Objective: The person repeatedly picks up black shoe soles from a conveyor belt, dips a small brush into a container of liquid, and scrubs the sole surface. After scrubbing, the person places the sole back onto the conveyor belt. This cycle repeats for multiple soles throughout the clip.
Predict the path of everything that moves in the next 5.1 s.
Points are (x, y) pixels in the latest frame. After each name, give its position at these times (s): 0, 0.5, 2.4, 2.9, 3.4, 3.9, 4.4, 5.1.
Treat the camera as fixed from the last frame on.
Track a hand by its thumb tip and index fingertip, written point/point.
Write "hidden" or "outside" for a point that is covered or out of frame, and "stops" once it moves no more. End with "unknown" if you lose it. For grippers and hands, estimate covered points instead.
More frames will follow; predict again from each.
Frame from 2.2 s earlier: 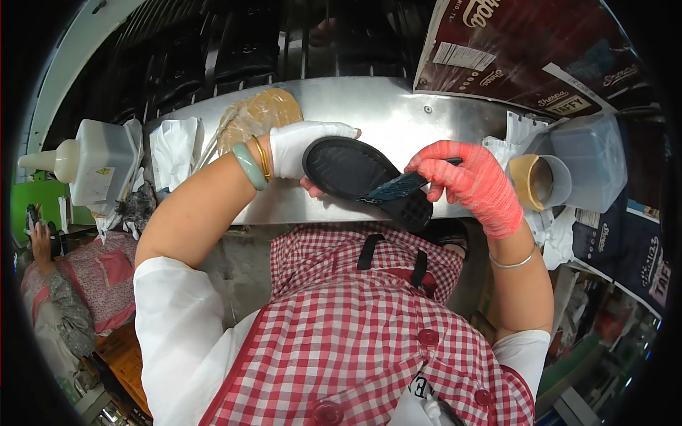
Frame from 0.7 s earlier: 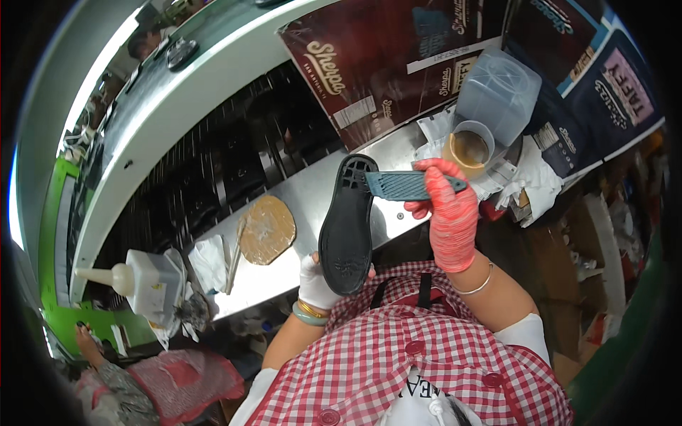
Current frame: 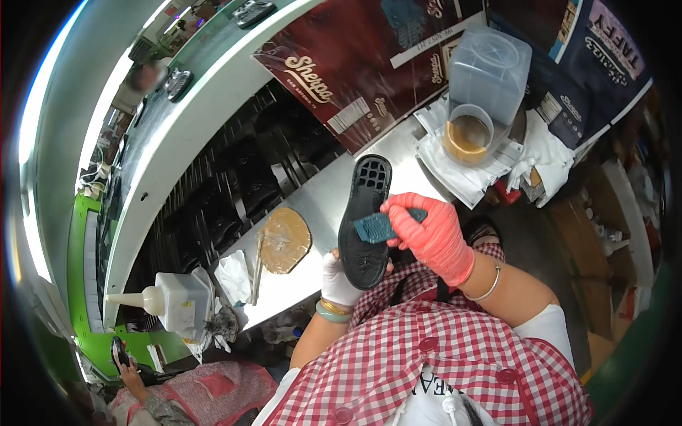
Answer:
teal flat brush: (382, 226) (442, 146) (394, 189) (475, 152) (492, 126) (491, 130) (486, 135) (410, 203)
black shoe sole: (364, 222) (192, 182) (147, 134) (147, 134) (147, 134) hidden hidden hidden
black shoe sole: hidden (89, 210) (100, 190) (348, 236) (372, 227) (385, 185) (386, 200) (376, 213)
left hand: (333, 251)/(371, 229) (163, 222)/(192, 189) (109, 220)/(107, 214) (362, 259)/(343, 237) (360, 236)/(387, 229) (363, 217)/(377, 185) (358, 216)/(378, 199) (329, 228)/(376, 206)
right hand: (394, 210)/(384, 212) (477, 159)/(466, 134) (404, 214)/(399, 197) (494, 173)/(493, 151) (518, 119)/(510, 109) (503, 116)/(499, 115) (498, 117)/(493, 120) (430, 177)/(420, 182)

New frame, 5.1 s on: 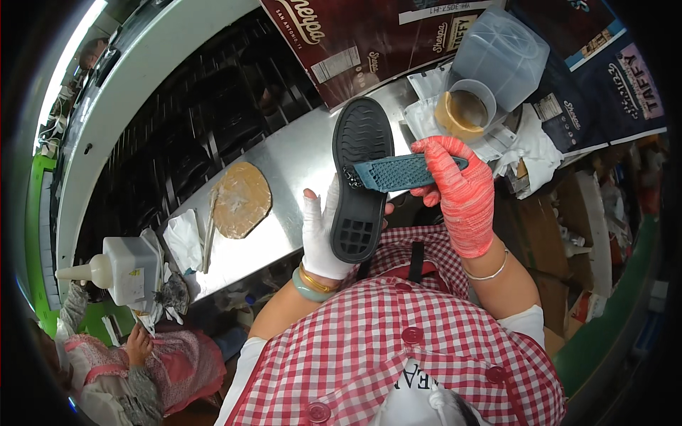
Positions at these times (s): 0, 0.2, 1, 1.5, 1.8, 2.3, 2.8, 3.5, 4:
teal flat brush: (403, 173) (401, 188) (386, 225) (366, 234) (358, 239) (393, 241) (497, 119) (453, 149) (402, 183)
black shoe sole: (361, 179) (359, 176) (371, 186) (379, 235) (381, 240) (374, 240) (307, 168) (359, 153) (364, 154)
left hand: (298, 190)/(353, 169) (298, 188)/(350, 164) (310, 178)/(369, 167) (335, 178)/(394, 204) (341, 180)/(393, 209) (330, 175)/(383, 223) (271, 186)/(298, 163) (324, 179)/(368, 168) (330, 190)/(377, 172)
right hand: (433, 146)/(417, 151) (429, 161)/(413, 166) (402, 200)/(392, 199) (368, 205)/(368, 212) (358, 218)/(357, 219) (418, 218)/(410, 221) (523, 109)/(512, 107) (494, 127)/(475, 129) (435, 166)/(418, 161)

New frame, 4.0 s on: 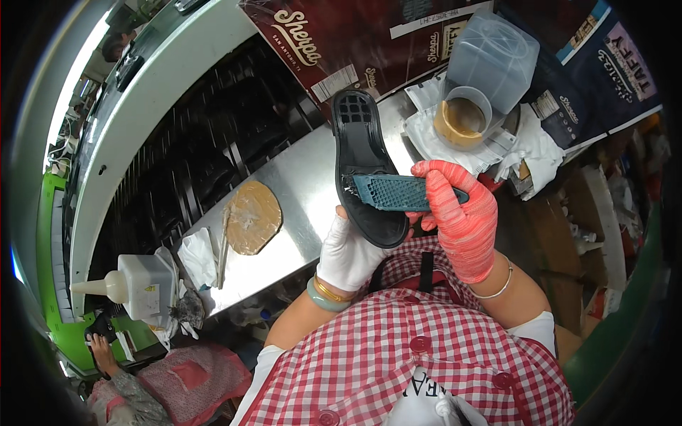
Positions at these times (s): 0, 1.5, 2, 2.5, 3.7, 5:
teal flat brush: (401, 193) (398, 213) (369, 231) (320, 220) (357, 198) (360, 230)
black shoe sole: (365, 168) (369, 174) (368, 194) (334, 219) (330, 204) (337, 221)
left hand: (335, 204)/(380, 184) (326, 203)/(372, 188) (322, 206)/(360, 201) (306, 197)/(331, 216) (301, 171)/(313, 212) (298, 207)/(330, 217)
right hand: (431, 175)/(415, 171) (423, 190)/(409, 196) (382, 212)/(374, 212) (322, 201)/(322, 203) (367, 180)/(365, 185) (395, 262)/(382, 241)

